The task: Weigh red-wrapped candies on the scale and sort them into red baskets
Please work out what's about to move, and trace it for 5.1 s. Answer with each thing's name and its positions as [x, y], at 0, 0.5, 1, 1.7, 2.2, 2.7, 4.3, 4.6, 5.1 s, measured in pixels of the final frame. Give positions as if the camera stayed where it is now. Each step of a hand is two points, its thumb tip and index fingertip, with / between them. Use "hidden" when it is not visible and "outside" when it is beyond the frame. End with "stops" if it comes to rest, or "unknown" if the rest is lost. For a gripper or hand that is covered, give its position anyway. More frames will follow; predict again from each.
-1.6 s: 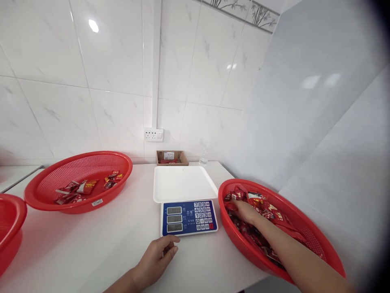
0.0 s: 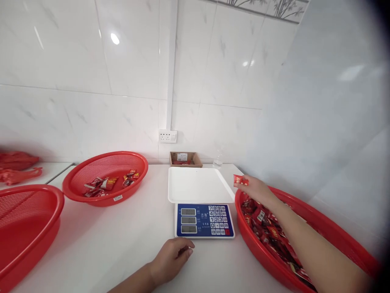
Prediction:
small orange-red candy: [240, 181] [189, 183] stops
small red candy: hidden [205, 175] [215, 174] [206, 181] stops
right hand: [235, 183]/[238, 185] [197, 176]/[198, 176] [208, 174]/[209, 169] [203, 183]/[200, 178] [208, 186]/[205, 179] [257, 211]/[260, 215] [242, 215]/[242, 215] [250, 200]/[247, 200] [256, 196]/[253, 202]

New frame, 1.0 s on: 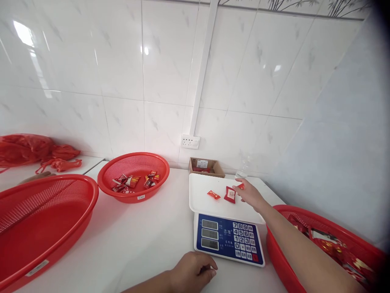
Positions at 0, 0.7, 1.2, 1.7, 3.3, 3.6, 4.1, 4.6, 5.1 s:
small red candy: [241, 186] [230, 193] stops
right hand: [234, 185]/[235, 181] [227, 195]/[223, 188] [234, 199]/[230, 191] [295, 240]/[299, 246] [275, 241]/[274, 241] [287, 224]/[282, 224] [296, 222]/[290, 227] unknown

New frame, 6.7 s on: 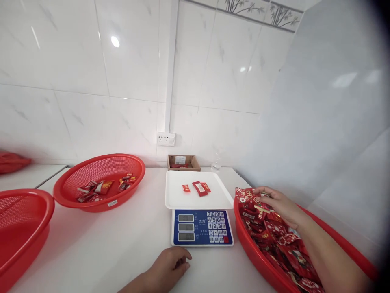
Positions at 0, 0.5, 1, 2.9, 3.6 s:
large red patterned candy packet: [247, 196] [204, 197] [198, 195] stops
right hand: [256, 196]/[253, 194] [210, 195]/[207, 194] [211, 192]/[208, 185] unknown

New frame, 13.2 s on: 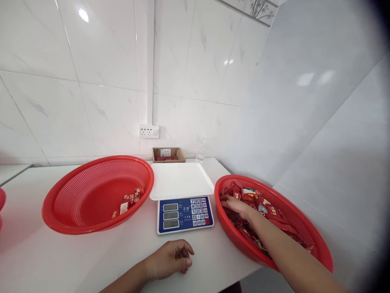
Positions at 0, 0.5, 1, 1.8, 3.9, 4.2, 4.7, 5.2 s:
dark red and white candy packet: hidden hidden hidden [217, 177] [182, 179] stops
left hand: [193, 264]/[192, 257] [194, 266]/[193, 258] [195, 268]/[194, 259] [196, 273]/[196, 261] [192, 268]/[194, 260] stops
right hand: [216, 199]/[215, 200] [220, 203]/[216, 194] [227, 202]/[218, 189] [214, 177]/[213, 177] unknown

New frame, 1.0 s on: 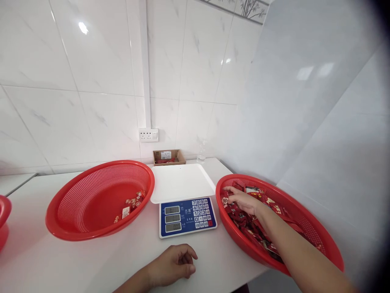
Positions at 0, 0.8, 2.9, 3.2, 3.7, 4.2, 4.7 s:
dark red and white candy packet: hidden [218, 178] [182, 181] stops
right hand: [229, 203]/[220, 190] [214, 177]/[213, 178] unknown

